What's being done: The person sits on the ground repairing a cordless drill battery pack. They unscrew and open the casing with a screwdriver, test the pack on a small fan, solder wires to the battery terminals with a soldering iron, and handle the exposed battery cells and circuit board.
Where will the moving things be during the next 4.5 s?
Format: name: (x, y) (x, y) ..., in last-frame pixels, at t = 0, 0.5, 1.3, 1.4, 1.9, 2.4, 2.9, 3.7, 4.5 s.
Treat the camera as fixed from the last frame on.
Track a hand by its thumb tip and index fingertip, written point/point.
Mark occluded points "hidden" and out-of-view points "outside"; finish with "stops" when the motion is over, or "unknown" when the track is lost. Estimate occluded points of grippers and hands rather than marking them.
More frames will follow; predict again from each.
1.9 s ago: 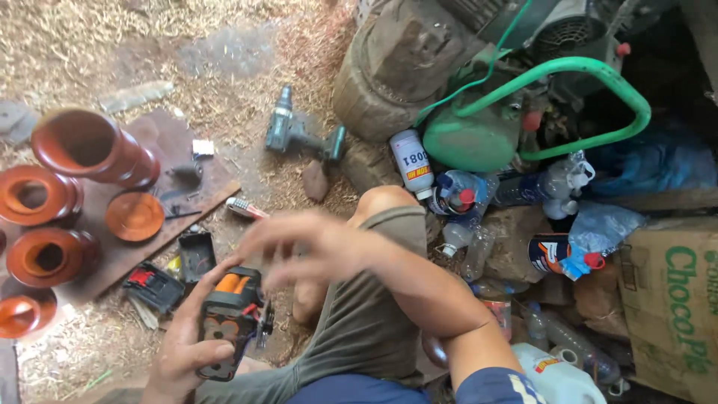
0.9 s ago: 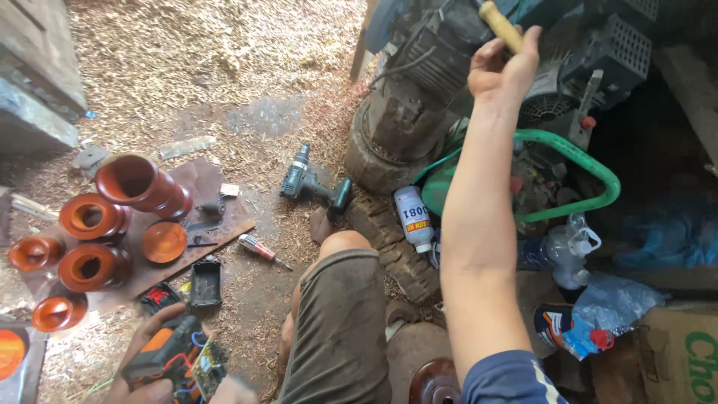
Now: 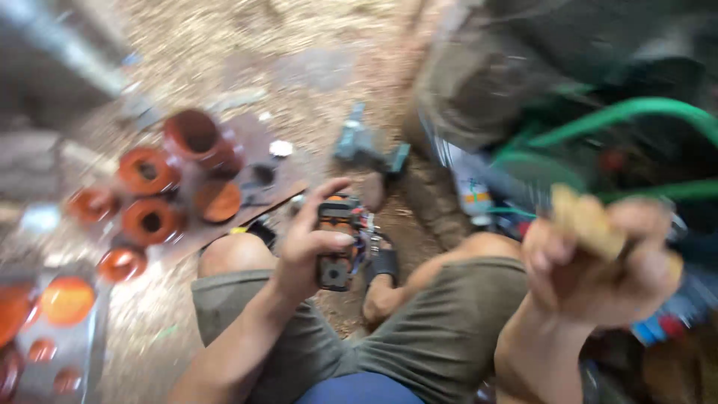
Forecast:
battery pack with orange cells and attached circuit board: (340, 241) (273, 276) (285, 250) (286, 250) (288, 249) (288, 250) (286, 249) (286, 248) (290, 253)
soldering iron with wooden handle: (568, 204) (454, 243) (452, 253) (453, 255) (442, 252) (434, 249) (431, 247) (432, 248) (485, 245)
left hand: (339, 243)/(345, 186) (281, 283)/(268, 230) (305, 266)/(272, 218) (308, 267)/(272, 220) (310, 266)/(274, 219) stops
right hand: (670, 264)/(642, 221) (489, 237)/(473, 216) (498, 252)/(474, 223) (492, 254)/(470, 232) (486, 252)/(464, 216) (475, 246)/(460, 215) (473, 245)/(451, 214) (472, 246)/(454, 216) (526, 233)/(511, 212)

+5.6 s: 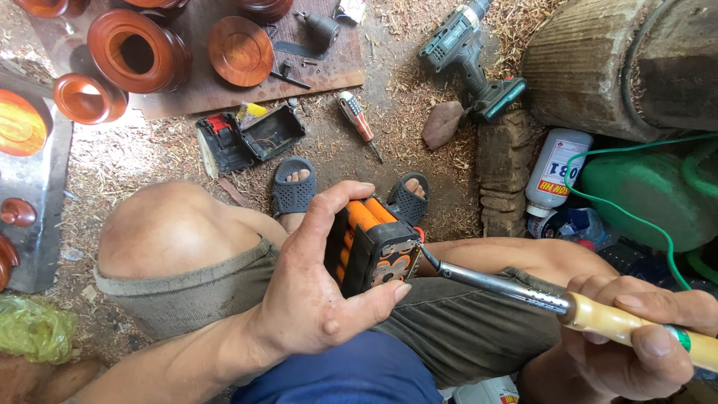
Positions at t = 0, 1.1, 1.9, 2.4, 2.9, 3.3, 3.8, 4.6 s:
battery pack with orange cells and attached circuit board: (374, 247) (374, 247) (374, 248) (360, 266) (360, 263) (358, 261) (364, 262) (366, 265)
soldering iron with wooden handle: (572, 310) (572, 315) (572, 317) (682, 303) (668, 263) (598, 258) (578, 265) (581, 269)
left hand: (394, 292)/(368, 189) (394, 292)/(370, 190) (395, 293)/(372, 191) (368, 287)/(378, 185) (367, 284)/(380, 180) (367, 284)/(379, 183) (372, 289)/(381, 184) (372, 299)/(381, 191)
right hand: (656, 338)/(631, 295) (654, 345)/(637, 299) (653, 353)/(634, 298) outside/(697, 312) outside/(684, 280) (675, 259)/(630, 252) (652, 269)/(617, 249) (654, 271)/(618, 249)

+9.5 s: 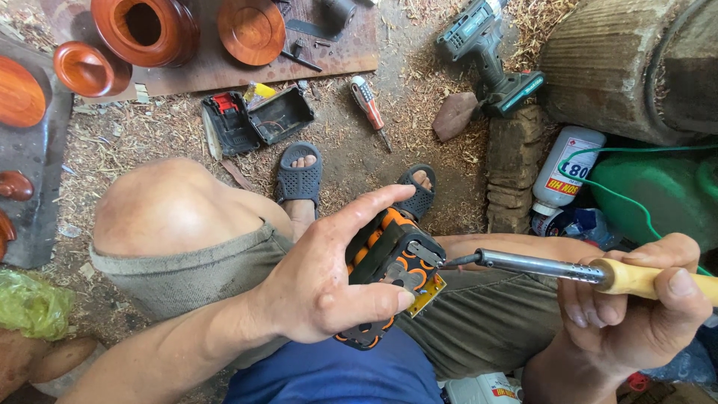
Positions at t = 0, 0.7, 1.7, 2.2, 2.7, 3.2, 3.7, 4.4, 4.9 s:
battery pack with orange cells and attached circuit board: (389, 270) (390, 267) (358, 274) (307, 286) (390, 270) (387, 263) (393, 265) stops
soldering iron with wooden handle: (602, 275) (616, 279) (651, 266) (678, 266) (636, 316) (607, 309) (599, 302) stops
left hand: (396, 305)/(408, 193) (396, 299)/(410, 194) (357, 302)/(394, 184) (242, 255)/(361, 188) (312, 209)/(423, 192) (314, 203)/(410, 191) (321, 204)/(416, 196) (326, 206)/(417, 199) (329, 206)/(419, 201)
right hand: (683, 279)/(646, 258) (700, 282)/(656, 263) (698, 341)/(674, 294) (706, 337)/(672, 296) outside/(643, 331) (709, 355)/(658, 305) (691, 344)/(660, 297) (688, 328)/(649, 291) (685, 329)/(646, 294)

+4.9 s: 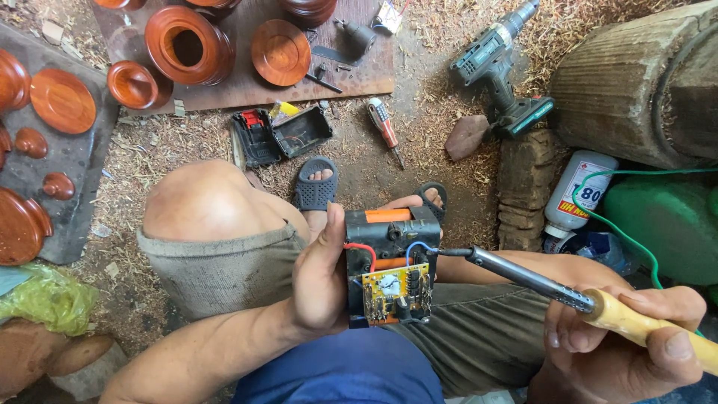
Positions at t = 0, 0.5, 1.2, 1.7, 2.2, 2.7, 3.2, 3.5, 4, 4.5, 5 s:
battery pack with orange cells and attached circuit board: (390, 266) (387, 261) (400, 262) (409, 254) (412, 246) (406, 238) (403, 239) (409, 252) (503, 252) (564, 188) (584, 118)
soldering iron with wooden handle: (593, 306) (617, 313) (534, 219) (561, 214) (528, 255) (540, 306) (517, 316) (580, 317) (560, 202) (618, 157) (639, 84)
left hand: (332, 202)/(417, 203) (329, 199)/(415, 199) (351, 206)/(389, 218) (359, 220)/(401, 222) (367, 220)/(410, 210) (360, 210)/(404, 198) (353, 209)/(398, 197) (356, 218)/(403, 211) (447, 216)/(462, 210) (526, 108)/(532, 122) (395, 50)/(409, 1)
right hand: (683, 339)/(641, 302) (698, 343)/(660, 305) (513, 314)/(543, 256) (503, 290)/(561, 255) (436, 310)/(517, 304) (440, 319)/(521, 352) (444, 353)/(515, 371) (503, 343)/(558, 334) (564, 278)/(575, 226) (611, 213)/(631, 184) (625, 137)/(647, 109)

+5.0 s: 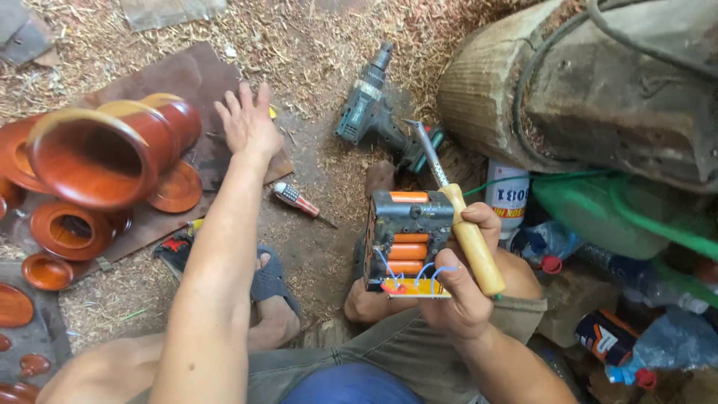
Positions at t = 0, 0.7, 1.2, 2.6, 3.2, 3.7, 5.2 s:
battery pack with orange cells and attached circuit board: (409, 241) (389, 181) (403, 264) (410, 304) (398, 329) (395, 329) outside
soldering iron with wooden handle: (450, 192) (441, 171) (457, 267) (470, 313) (453, 324) (451, 326) outside
small loose yellow circuit board with wires: (270, 112) (246, 152) outside outside outside outside outside
left hand: (271, 134)/(263, 85) (253, 168)/(214, 121) outside/(229, 371) outside/(278, 396) outside outside outside
right hand: (446, 260)/(469, 211) (437, 190)/(447, 151) (451, 279)/(466, 248) (458, 319)/(469, 287) (449, 345)/(469, 312) (445, 349)/(467, 314) outside

